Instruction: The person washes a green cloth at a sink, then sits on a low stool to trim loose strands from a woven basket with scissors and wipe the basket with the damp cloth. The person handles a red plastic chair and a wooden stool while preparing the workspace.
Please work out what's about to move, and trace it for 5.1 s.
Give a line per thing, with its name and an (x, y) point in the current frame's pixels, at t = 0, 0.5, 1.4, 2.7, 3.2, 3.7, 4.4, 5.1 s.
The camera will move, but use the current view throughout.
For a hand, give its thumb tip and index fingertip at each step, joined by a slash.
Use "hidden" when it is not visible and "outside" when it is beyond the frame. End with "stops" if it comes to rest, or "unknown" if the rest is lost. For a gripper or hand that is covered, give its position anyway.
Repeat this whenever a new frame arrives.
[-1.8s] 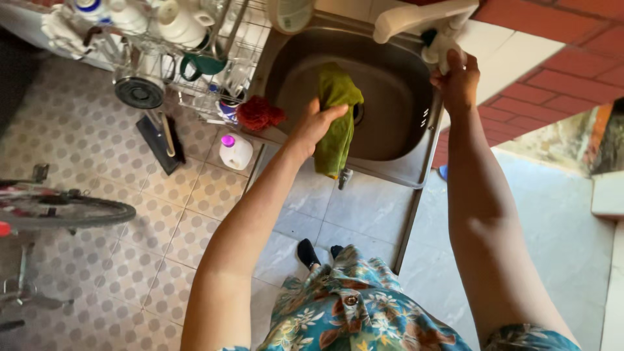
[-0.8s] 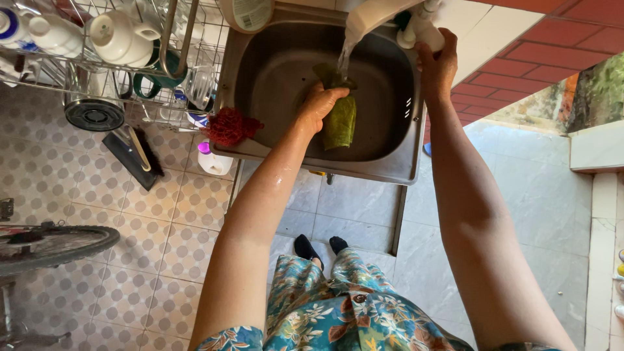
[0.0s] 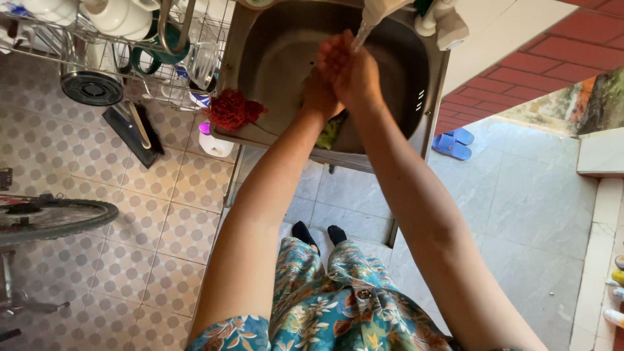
green cloth: (329, 127) (331, 125) (333, 94) (358, 80) (354, 69) (356, 65) (369, 92) (346, 92)
white faucet handle: (451, 31) (451, 31) (451, 31) (451, 31) (443, 17) (448, 21) (436, 23) (436, 23)
left hand: (352, 80)/(335, 55) (368, 30)/(349, 19) (346, 118)/(327, 94) (377, 90)/(372, 93) (362, 49)/(368, 60) (353, 43)/(368, 59) (354, 87)/(384, 90) (375, 96)/(368, 100)
right hand: (344, 0)/(324, 14) (335, 35)/(328, 23) (343, 63)/(336, 52) (340, 26)/(336, 24) outside (432, 4)/(442, 2) (401, 50)/(373, 30) (318, 58)/(318, 54)

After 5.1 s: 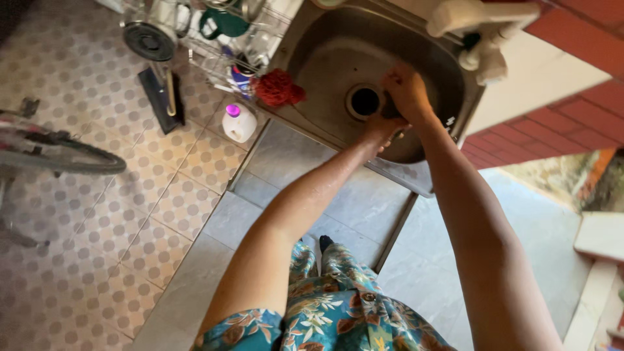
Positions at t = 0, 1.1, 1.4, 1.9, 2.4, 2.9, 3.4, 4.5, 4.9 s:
green cloth: (390, 109) (382, 117) (379, 127) (297, 209) (186, 341) outside outside outside outside
left hand: (414, 120)/(406, 122) (407, 127)/(390, 119) (408, 145)/(373, 103) (285, 209)/(280, 195) outside/(150, 340) outside outside outside outside
right hand: (375, 71)/(375, 68) (373, 71)/(364, 78) (375, 92)/(364, 85) (293, 198)/(285, 182) (181, 324)/(182, 317) outside outside outside outside

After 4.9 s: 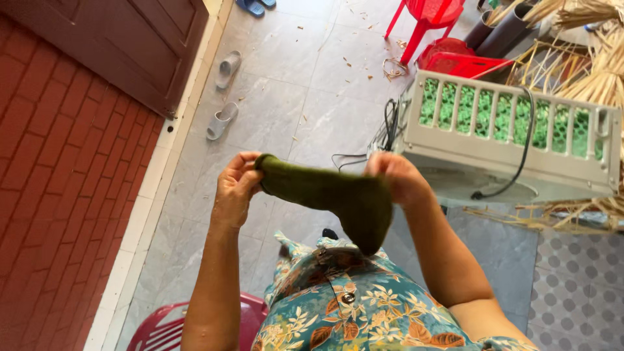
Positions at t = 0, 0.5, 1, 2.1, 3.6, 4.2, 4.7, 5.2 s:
green cloth: (336, 195) (312, 99) (324, 19) outside outside outside outside outside
red plastic chair: (429, 14) (429, 14) (429, 14) (429, 14) outside outside outside outside
left hand: (260, 169)/(265, 161) (256, 58)/(260, 49) (294, 2)/(319, 18) outside outside outside outside outside
right hand: (379, 172)/(367, 175) (292, 100)/(283, 82) (323, 2)/outside outside outside outside outside outside

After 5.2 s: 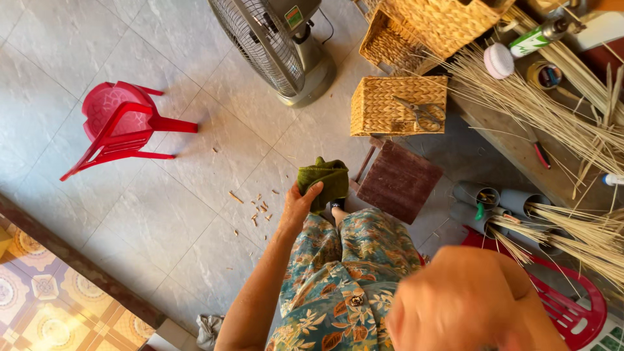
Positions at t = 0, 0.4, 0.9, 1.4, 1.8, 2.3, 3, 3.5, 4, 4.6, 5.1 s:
green cloth: (324, 181) (312, 184) (317, 192) (315, 178) (317, 180) (308, 172) (302, 179) (334, 181) (359, 180) stops
red plastic chair: (422, 259) (422, 259) (422, 259) (397, 256) (397, 259) hidden hidden hidden hidden hidden hidden
metal scissors: (421, 113) (421, 113) (421, 113) (421, 113) (421, 113) (421, 113) (421, 113) (421, 113) (427, 120) (495, 154) (525, 142)
left hand: (320, 184)/(319, 178) (309, 185)/(309, 181) (312, 187)/(315, 185) (307, 172)/(312, 178) (310, 175)/(313, 178) (303, 171)/(305, 171) (298, 182)/(297, 176) (328, 190)/(328, 178) (353, 179)/(355, 170) stops
right hand: outside (446, 310)/(386, 313) (370, 188)/(370, 195) (393, 261)/(392, 244) (390, 254)/(388, 247) (372, 237)/(371, 233) (378, 225)/(377, 224) (393, 208)/(386, 206) (432, 131)/(436, 119) (495, 167)/(504, 160) (526, 147)/(532, 140)

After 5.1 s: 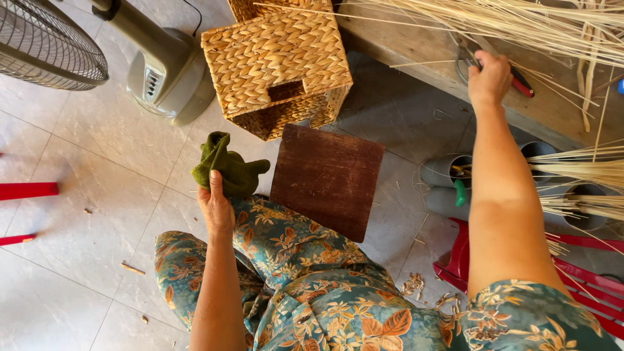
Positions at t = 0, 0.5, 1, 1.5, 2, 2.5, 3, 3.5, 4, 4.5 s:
green cloth: (228, 168) (228, 165) (229, 165) (229, 169) (224, 173) (224, 170) (229, 168) (226, 163) (208, 158) (144, 185)
metal scissors: (468, 59) (458, 47) (458, 47) (458, 47) (458, 47) (458, 47) (458, 47) (458, 47) (458, 47) hidden
red-handled knife: (517, 81) (506, 69) (529, 75) (580, 172) (514, 168) (464, 165) (462, 161) (462, 161) (462, 161) hidden
low wooden stool: (326, 181) (326, 181) (326, 181) (326, 181) (326, 181) (326, 181) (326, 181) (326, 181) (318, 163) (322, 149)
left hand: (212, 172)/(218, 162) (211, 170)/(216, 159) (212, 170)/(217, 160) (210, 173)/(214, 161) (206, 178)/(212, 166) (206, 175)/(209, 164) (211, 172)/(213, 162) (208, 167)/(216, 156) (190, 162)/(197, 149) (113, 204)/(122, 181)
right hand: (471, 62)/(476, 48) (508, 78)/(527, 62) (530, 77)/(542, 69) (592, 167)/(601, 159) (491, 161)/(511, 155) (455, 167)/(460, 164) (421, 183)/(423, 172) (384, 238)/(388, 237) (318, 135)/(327, 117) (343, 128)/(369, 115)

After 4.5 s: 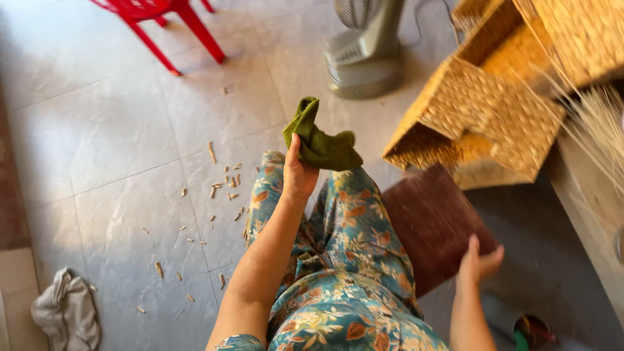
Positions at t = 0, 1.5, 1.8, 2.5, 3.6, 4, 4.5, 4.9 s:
green cloth: (320, 141) (259, 165) (240, 172) (212, 179) (301, 152) (328, 172) (308, 138) (288, 123)
low wooden stool: (437, 226) (508, 265) (475, 271) (316, 162) (334, 164) stops
left hand: (293, 136)/(307, 125) (231, 151)/(254, 140) (202, 161)/(224, 144) (182, 179)/(200, 163) (283, 146)/(298, 139) (318, 169)/(327, 161) (299, 135)/(306, 130) (283, 124)/(289, 122)
right hand: (475, 229)/(503, 238) (581, 310)/(599, 265) outside/(556, 278) (314, 161)/(312, 146) (332, 163)/(335, 148) (337, 189)/(340, 161) (363, 111)/(366, 97) (335, 90)/(350, 95)

